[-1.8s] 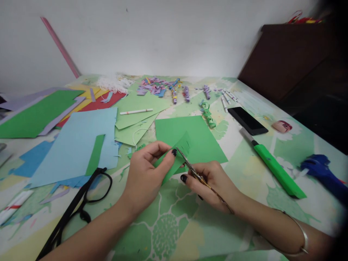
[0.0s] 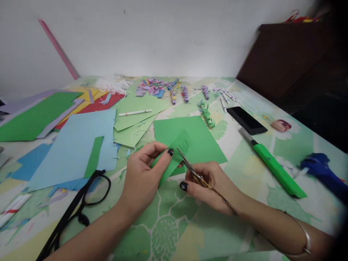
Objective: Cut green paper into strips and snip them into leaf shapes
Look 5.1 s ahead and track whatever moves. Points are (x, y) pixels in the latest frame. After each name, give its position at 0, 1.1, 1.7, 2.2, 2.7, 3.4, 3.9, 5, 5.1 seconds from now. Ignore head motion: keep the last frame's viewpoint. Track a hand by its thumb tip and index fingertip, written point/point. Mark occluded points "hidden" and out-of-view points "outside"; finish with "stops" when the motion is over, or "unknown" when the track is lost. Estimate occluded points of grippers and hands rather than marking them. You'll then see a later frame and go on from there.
right hand: (181, 186)/(191, 191) (181, 179)/(196, 190) (182, 179)/(200, 188) (183, 178)/(200, 187) (183, 184)/(192, 189) (182, 184)/(193, 191) (182, 179)/(198, 188) (181, 186)/(192, 191) (181, 186)/(191, 192)

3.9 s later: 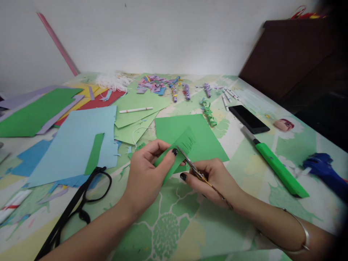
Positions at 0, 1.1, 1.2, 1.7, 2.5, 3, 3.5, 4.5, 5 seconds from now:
right hand: (184, 177)/(200, 187) (183, 184)/(194, 189) (183, 184)/(193, 190) (182, 180)/(196, 189) (183, 177)/(200, 187) (182, 183)/(195, 189) (182, 181)/(194, 188) (182, 177)/(200, 187) (183, 178)/(200, 187)

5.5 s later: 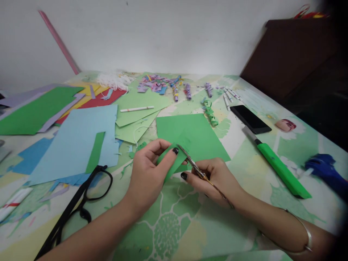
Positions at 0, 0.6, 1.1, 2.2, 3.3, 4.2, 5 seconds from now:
right hand: (184, 175)/(202, 186) (184, 177)/(201, 187) (184, 175)/(201, 188) (183, 182)/(195, 188) (183, 177)/(200, 188) (181, 180)/(197, 187) (182, 179)/(195, 187)

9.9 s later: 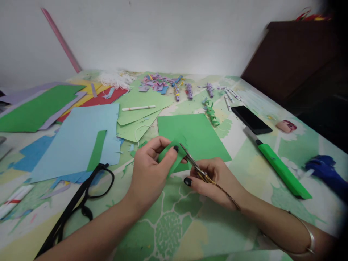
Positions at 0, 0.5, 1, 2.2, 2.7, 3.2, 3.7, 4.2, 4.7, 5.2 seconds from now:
right hand: (186, 181)/(195, 187) (184, 178)/(198, 187) (185, 176)/(202, 186) (187, 176)/(203, 185) (186, 180)/(195, 187) (185, 177)/(199, 187) (186, 177)/(202, 186) (186, 179)/(203, 187) (186, 181)/(195, 187) (186, 179)/(198, 187)

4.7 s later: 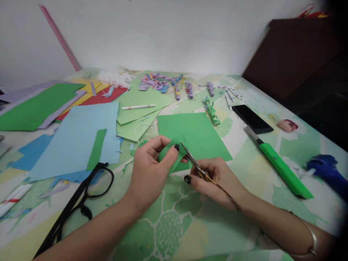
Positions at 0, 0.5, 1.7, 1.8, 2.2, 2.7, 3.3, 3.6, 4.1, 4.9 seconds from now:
gold-handled scissors: (202, 173) (201, 172) (200, 171) (200, 170) (202, 172) (222, 150) (226, 152) (232, 153) (244, 147) (241, 155)
fringed green paper strip: (175, 150) (175, 150) (176, 150) (176, 149) (172, 149) (169, 149) (192, 170) (198, 168) (198, 155) (172, 137)
left hand: (180, 146)/(178, 151) (180, 148)/(178, 152) (179, 149)/(178, 153) (180, 147)/(178, 152) (178, 147)/(175, 149) (170, 144)/(169, 148) (183, 171)/(183, 172) (190, 168)/(186, 171) (194, 159)/(186, 154) (180, 139)/(173, 142)
right hand: (186, 180)/(195, 186) (186, 179)/(199, 186) (187, 177)/(204, 185) (187, 176)/(204, 184) (188, 182)/(199, 185) (208, 158)/(211, 161) (215, 165)/(215, 157) (214, 168)/(221, 156) (224, 157)/(230, 148) (222, 158)/(227, 168)

